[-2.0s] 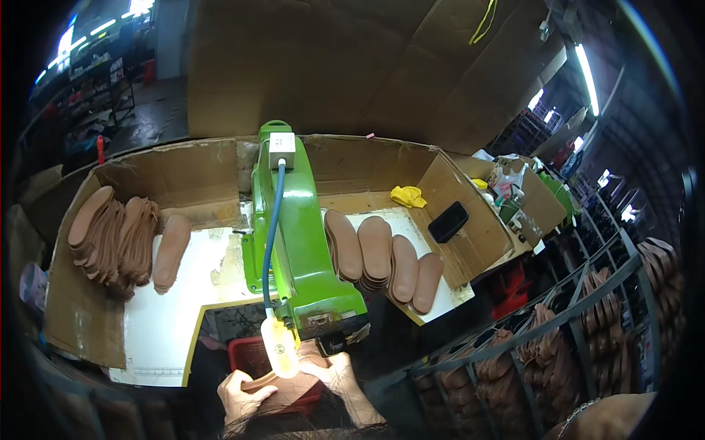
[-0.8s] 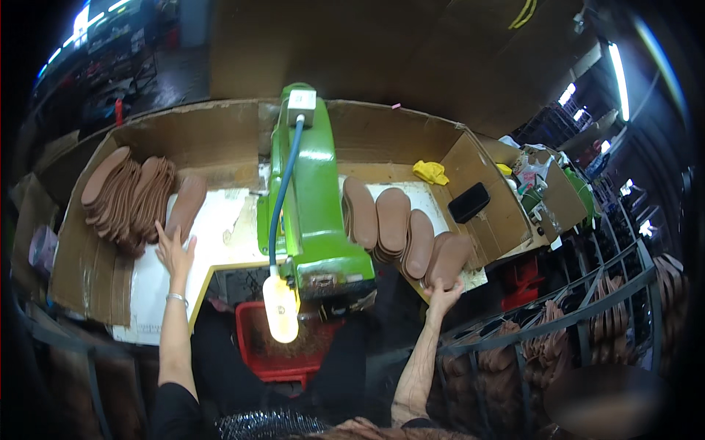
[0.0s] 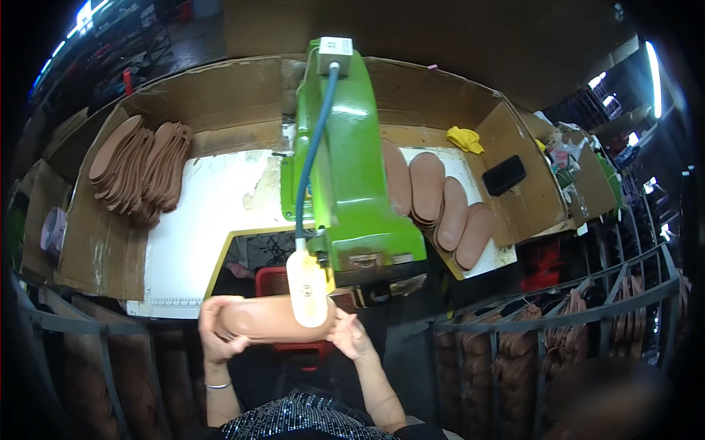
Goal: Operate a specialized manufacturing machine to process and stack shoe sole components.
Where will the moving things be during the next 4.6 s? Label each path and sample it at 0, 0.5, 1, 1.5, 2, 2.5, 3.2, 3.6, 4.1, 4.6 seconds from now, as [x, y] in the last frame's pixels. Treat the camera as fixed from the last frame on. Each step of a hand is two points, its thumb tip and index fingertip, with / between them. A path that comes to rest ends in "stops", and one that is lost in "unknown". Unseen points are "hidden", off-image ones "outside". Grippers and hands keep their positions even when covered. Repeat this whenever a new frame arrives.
brown shoe insole: [275, 319] [348, 325] [367, 333] [347, 310] [351, 305] [297, 307] [331, 324] [360, 330] [346, 310] [297, 305]
left hand: [243, 331]/[222, 295] [355, 321]/[350, 303] [337, 319]/[334, 307] [319, 318]/[317, 304] [313, 310]/[310, 295] [256, 321]/[253, 308] [344, 309]/[342, 297] [338, 318]/[336, 304] [314, 318]/[310, 302] [273, 338]/[267, 330]
right hand: [343, 318]/[327, 307] [345, 371]/[345, 351] [407, 355]/[405, 333] [419, 288]/[426, 269] [417, 275]/[420, 260] [357, 299]/[363, 283] [339, 337]/[347, 316] [404, 357]/[405, 350] [404, 294]/[409, 278] [330, 304]/[344, 280]

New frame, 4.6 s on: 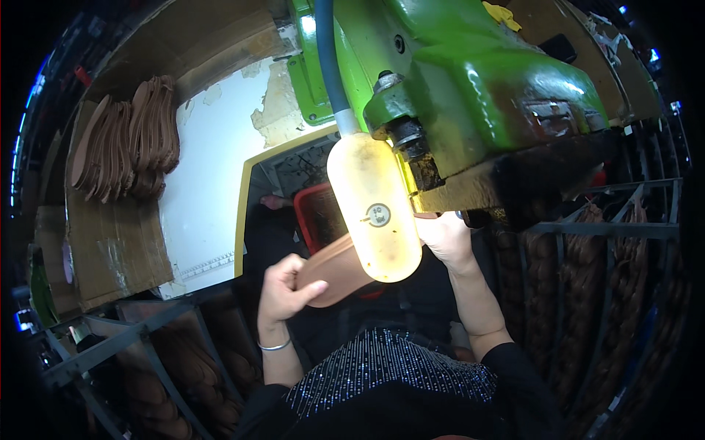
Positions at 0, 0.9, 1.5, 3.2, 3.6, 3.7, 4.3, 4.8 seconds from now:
brown shoe insole: [358, 264] [526, 209] [519, 104] hidden hidden hidden hidden hidden
brown shoe insole: [88, 141] [88, 141] [80, 151] [368, 269] [382, 268] [390, 261] [414, 265] [454, 258]
left hand: [326, 282]/[317, 273] [225, 197]/[207, 190] [110, 168]/[103, 170] [356, 262]/[346, 242] [375, 258]/[365, 240] [379, 255]/[369, 237] [419, 238]/[412, 221] [421, 236]/[414, 220]
right hand: [394, 225]/[407, 188] [563, 199]/[587, 180] [508, 122]/[518, 124] unknown

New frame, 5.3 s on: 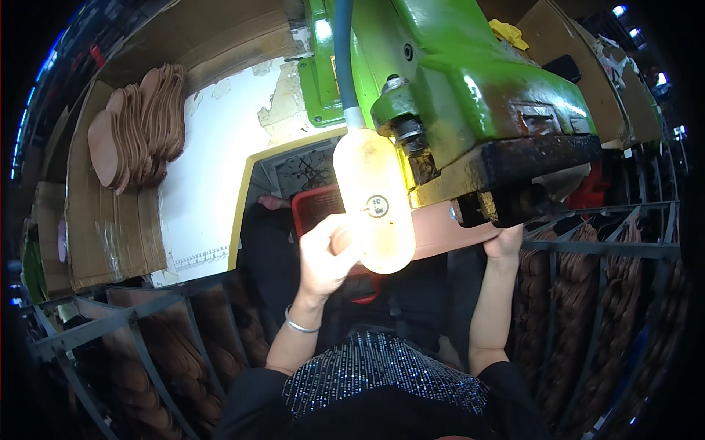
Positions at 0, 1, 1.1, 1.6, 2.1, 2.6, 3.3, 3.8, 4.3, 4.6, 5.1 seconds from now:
brown shoe insole: [424, 231] [378, 264] [380, 265] [406, 268] [452, 240] [357, 241] [434, 227] [422, 230] [368, 243] [344, 257] [396, 252]
left hand: [365, 241]/[358, 221] [333, 293]/[325, 283] [346, 297]/[341, 284] [388, 236]/[386, 225] [396, 239]/[393, 215] [300, 239]/[294, 216] [383, 222]/[379, 215] [375, 231]/[360, 225] [330, 233]/[321, 225] [294, 258]/[283, 254] [384, 277]/[373, 258]
right hand: [491, 207]/[488, 185] [432, 222]/[435, 192] [420, 221]/[424, 188] [401, 306]/[400, 279] [514, 223]/[517, 210] [440, 206]/[440, 186] [510, 179]/[516, 163] [501, 187]/[506, 167] [451, 200]/[458, 173] [401, 221]/[418, 188] [401, 226]/[436, 214]

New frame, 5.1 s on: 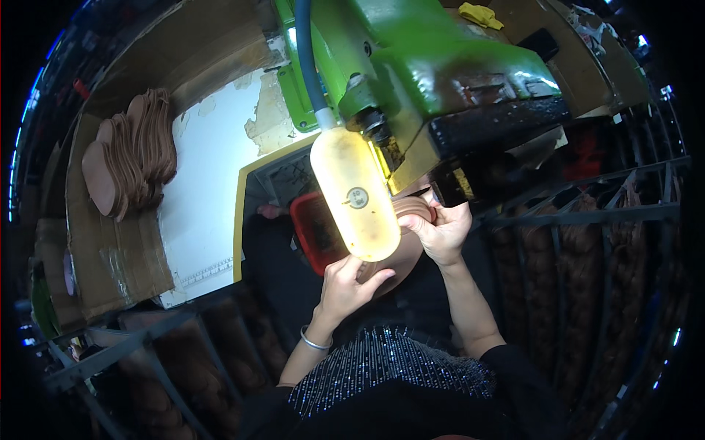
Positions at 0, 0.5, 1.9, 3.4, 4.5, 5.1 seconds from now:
brown shoe insole: [397, 244] [532, 137] hidden hidden hidden hidden
brown shoe insole: [98, 178] [98, 178] [92, 191] [420, 251] [351, 251] [410, 249]
left hand: [388, 270]/[376, 253] [179, 185]/[160, 179] [105, 199]/[87, 221] [410, 217]/[404, 203] [303, 260]/[301, 251] [405, 215]/[399, 203]
right hand: [397, 219]/[431, 202] [577, 167]/[589, 166] [407, 214]/[409, 206] [435, 285]/[434, 261] [430, 207]/[424, 184] [409, 240]/[416, 202]

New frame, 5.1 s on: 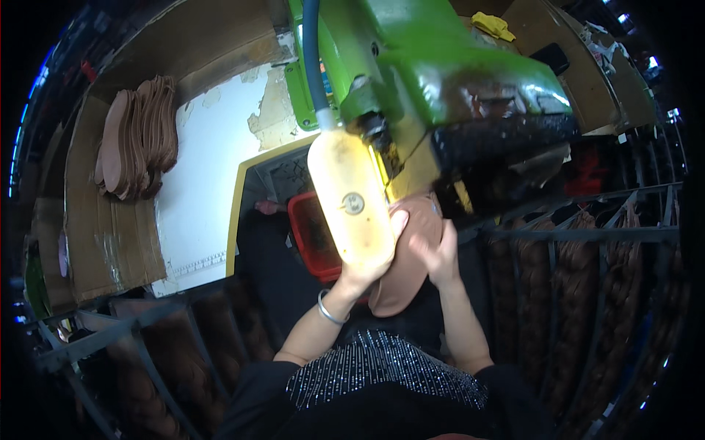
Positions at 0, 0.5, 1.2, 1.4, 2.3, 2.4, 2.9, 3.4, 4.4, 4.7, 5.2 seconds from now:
brown shoe insole: [405, 255] [446, 252] [370, 243] [352, 250] [523, 162] [549, 97] hidden hidden hidden hidden hidden
brown shoe insole: [111, 141] [111, 141] [111, 141] [111, 141] [111, 141] [111, 141] [124, 149] [359, 245] [445, 231] [407, 235] [368, 269]
left hand: [404, 220]/[399, 207] [397, 234]/[388, 213] [327, 250]/[318, 225] [310, 265]/[298, 255] [217, 192]/[197, 183] [154, 159]/[126, 164] [123, 186]/[101, 193] [338, 255]/[316, 210] [401, 234]/[394, 212] [342, 242]/[333, 217] [342, 306]/[338, 287]
right hand: [405, 246]/[415, 208] [493, 268]/[493, 252] [446, 208]/[444, 179] [408, 220]/[416, 180] [581, 184]/[590, 181] [576, 160]/[585, 156] [481, 176]/[482, 168] [404, 268]/[417, 231] [510, 221]/[509, 200] [477, 210]/[475, 190] [408, 220]/[428, 178]

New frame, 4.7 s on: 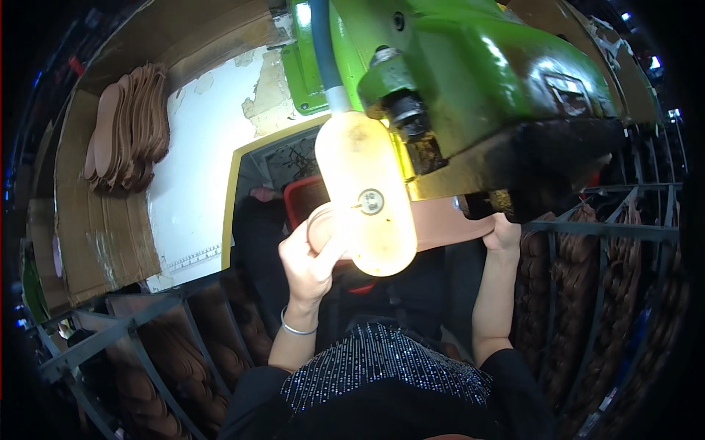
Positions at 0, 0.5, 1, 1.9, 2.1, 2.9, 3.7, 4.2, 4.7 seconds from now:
brown shoe insole: [410, 225] [369, 261] [410, 255] [394, 222] [356, 231] [403, 231] [447, 247] [544, 113] hidden
left hand: [343, 234]/[333, 208] [342, 299]/[337, 280] [386, 227]/[384, 207] [347, 229]/[342, 204] [300, 232]/[295, 209] [382, 250]/[369, 234] [358, 208]/[359, 195] [265, 211]/[246, 193] [132, 122]/[104, 141]
right hand: [482, 200]/[479, 179] [411, 210]/[431, 166] [403, 297]/[404, 264] [493, 183]/[490, 160] [448, 193]/[450, 175] [442, 201]/[457, 172] [470, 212]/[482, 184] [533, 132]/[550, 134] [488, 177]/[493, 173]

